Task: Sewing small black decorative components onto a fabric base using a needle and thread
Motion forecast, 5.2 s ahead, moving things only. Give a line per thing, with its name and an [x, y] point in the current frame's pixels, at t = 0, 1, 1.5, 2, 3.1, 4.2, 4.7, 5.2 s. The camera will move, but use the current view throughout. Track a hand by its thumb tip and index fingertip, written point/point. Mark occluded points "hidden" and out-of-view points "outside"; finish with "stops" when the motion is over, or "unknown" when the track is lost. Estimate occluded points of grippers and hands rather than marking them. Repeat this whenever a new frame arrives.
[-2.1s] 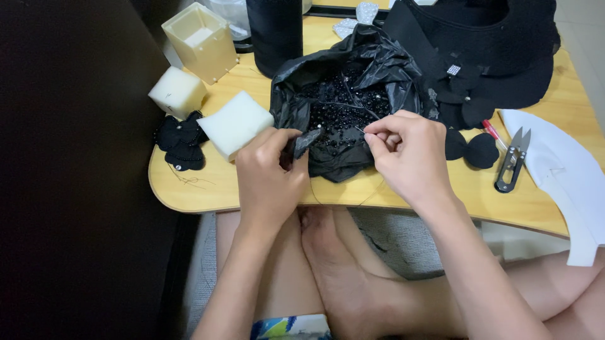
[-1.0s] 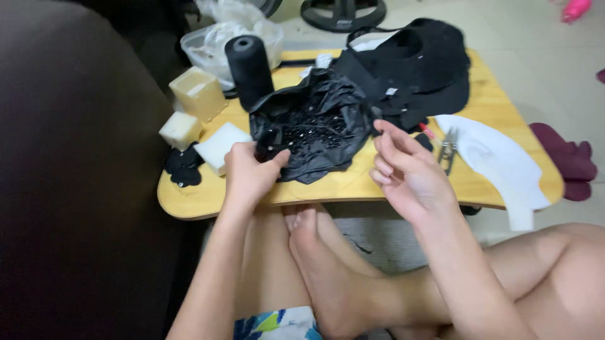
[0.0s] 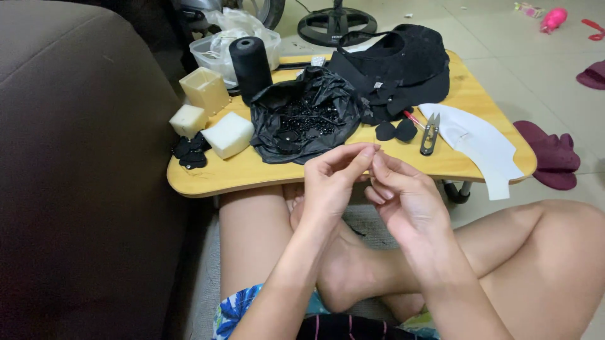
black beaded fabric bow: hidden hidden hidden [284, 197] [306, 213] [324, 189] [327, 186] [333, 167]
sewing needle with thread: [374, 148] [470, 144] [497, 151] [501, 154] hidden [343, 173] [337, 174] [345, 171]
left hand: [374, 151]/[372, 142] [320, 161]/[329, 152] [284, 135]/[287, 134] [289, 169]/[294, 177] [330, 195]/[327, 204] [326, 182]/[328, 169] [331, 180]/[331, 168] [315, 142]/[335, 174]
right hand: [376, 156]/[373, 154] [495, 133]/[490, 137] [503, 145]/[495, 146] [505, 150]/[498, 149] [325, 173]/[320, 195] [349, 167]/[346, 175] [340, 182]/[343, 174] [341, 176]/[332, 175]

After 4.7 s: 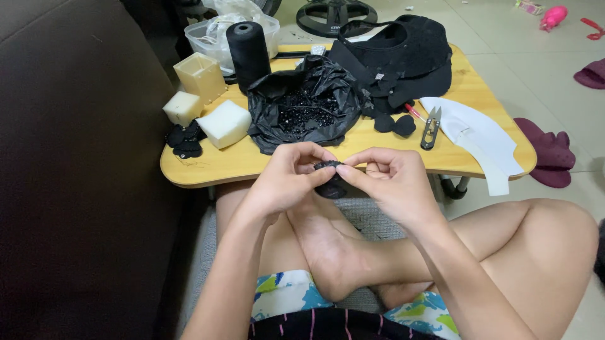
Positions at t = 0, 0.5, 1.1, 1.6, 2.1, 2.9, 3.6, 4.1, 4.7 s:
black beaded fabric bow: [329, 178] [338, 158] [336, 141] [336, 143] [337, 144] [339, 145] [337, 154] [336, 155] [199, 132]
sewing needle with thread: [340, 166] [349, 163] [359, 159] [354, 161] [354, 159] [354, 162] [354, 167] [351, 167] [390, 144]
left hand: [333, 173]/[334, 160] [320, 132]/[338, 166] [338, 155]/[341, 157] [337, 158]/[339, 156] [340, 162]/[339, 155] [346, 165]/[340, 154] [347, 176]/[339, 167] [350, 179]/[338, 158] [211, 140]/[209, 129]
right hand: [343, 174]/[346, 166] [346, 168]/[337, 167] [367, 160]/[363, 156] [360, 165]/[357, 160] [361, 163]/[361, 161] [359, 166]/[358, 162] [359, 170]/[358, 166] [355, 173]/[353, 167] [393, 142]/[387, 146]

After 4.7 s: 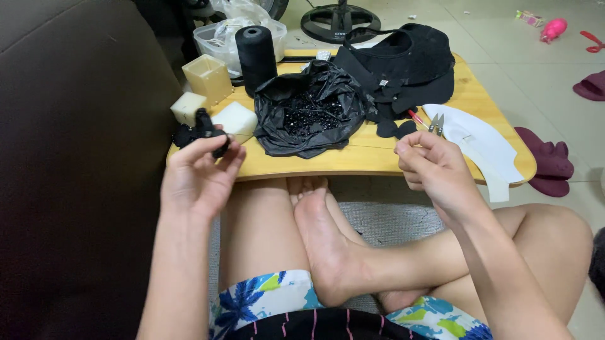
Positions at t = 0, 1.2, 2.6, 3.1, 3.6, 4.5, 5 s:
black beaded fabric bow: [211, 132] [267, 163] [318, 160] [321, 155] [325, 157] stops
sewing needle with thread: [396, 148] [337, 109] [329, 163] [343, 170] stops
left hand: [222, 140]/[220, 129] [279, 177]/[273, 171] [335, 177]/[333, 175] [333, 169]/[334, 175] [339, 175]/[337, 179] stops
right hand: [399, 147]/[393, 150] [339, 119]/[347, 91] [332, 166]/[330, 162] [350, 168]/[344, 166] [347, 174]/[348, 170] [346, 175]/[346, 169] [352, 174]/[350, 168]

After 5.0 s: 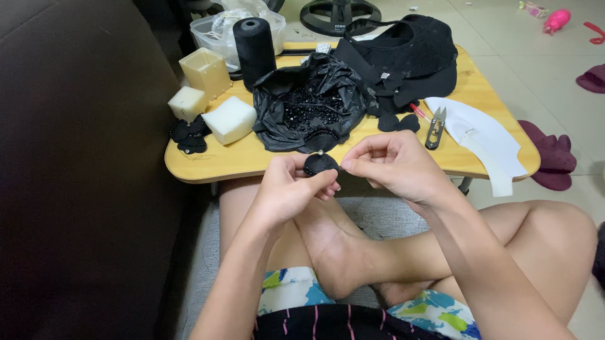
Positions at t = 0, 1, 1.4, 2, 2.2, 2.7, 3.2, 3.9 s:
black beaded fabric bow: [320, 153] [321, 154] [317, 154] [261, 147] [246, 147] [245, 151] [240, 153] [244, 155]
sewing needle with thread: [341, 167] [336, 169] [335, 169] [389, 154] [405, 148] [434, 129] [448, 128] [450, 119]
left hand: [337, 174]/[333, 176] [334, 178]/[331, 181] [328, 181]/[327, 183] [271, 169]/[271, 167] [258, 168]/[260, 169] [256, 172]/[257, 174] [250, 175]/[253, 176] [256, 175]/[256, 180]
right hand: [348, 169]/[345, 163] [339, 176]/[341, 166] [341, 174]/[342, 167] [396, 156]/[392, 157] [416, 148]/[410, 152] [442, 132]/[437, 136] [462, 124]/[455, 125] [466, 123]/[459, 116]

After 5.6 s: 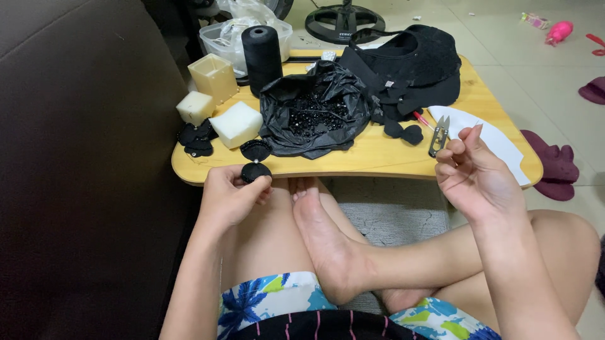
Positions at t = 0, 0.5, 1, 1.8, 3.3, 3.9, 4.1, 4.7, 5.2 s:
black beaded fabric bow: [255, 161] [276, 154] [286, 151] [294, 152] [303, 154] [274, 150] [256, 150] [272, 149] [294, 160]
sewing needle with thread: [472, 129] [364, 149] [322, 172] [321, 171] [328, 176] [425, 130] [447, 120] [446, 128] [416, 134]
left hand: [266, 182]/[265, 186] [293, 166]/[295, 171] [308, 158]/[308, 164] [315, 162]/[312, 166] [322, 164]/[322, 167] [290, 164]/[292, 164] [270, 161]/[272, 163] [270, 157]/[285, 162] [292, 166]/[305, 169]
right hand: [480, 125]/[469, 131] [367, 153]/[362, 145] [329, 170]/[316, 175] [332, 176]/[324, 189] [334, 148]/[323, 155] [432, 126]/[425, 130] [458, 114]/[446, 125] [457, 125]/[443, 137] [421, 135]/[416, 140]

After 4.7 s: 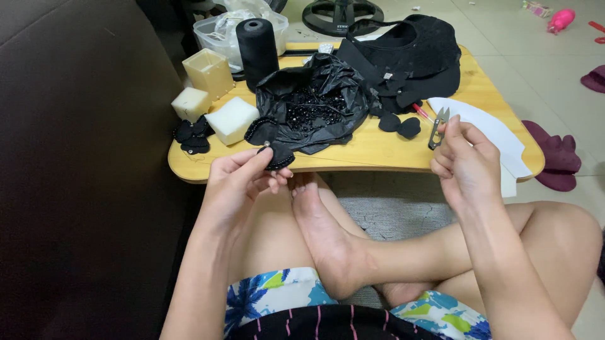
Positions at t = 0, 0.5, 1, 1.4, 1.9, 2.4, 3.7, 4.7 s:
black beaded fabric bow: [268, 144] [291, 156] [323, 166] [333, 168] [327, 173] [298, 162] [267, 181] [266, 176]
sewing needle with thread: [446, 121] [415, 127] [332, 169] hidden hidden hidden [468, 128] [464, 124]
left hand: [267, 152]/[282, 158] [289, 161]/[303, 164] [322, 174]/[329, 183] [297, 172]/[308, 167] [341, 183]/[339, 166] [307, 165]/[304, 157] [273, 178]/[280, 176] [272, 168]/[280, 173]
right hand: [458, 117]/[443, 130] [420, 128]/[416, 133] [336, 173]/[333, 180] [347, 168]/[348, 176] [344, 167]/[350, 174] [375, 141]/[356, 150] [474, 131]/[474, 124] [474, 123]/[469, 120]

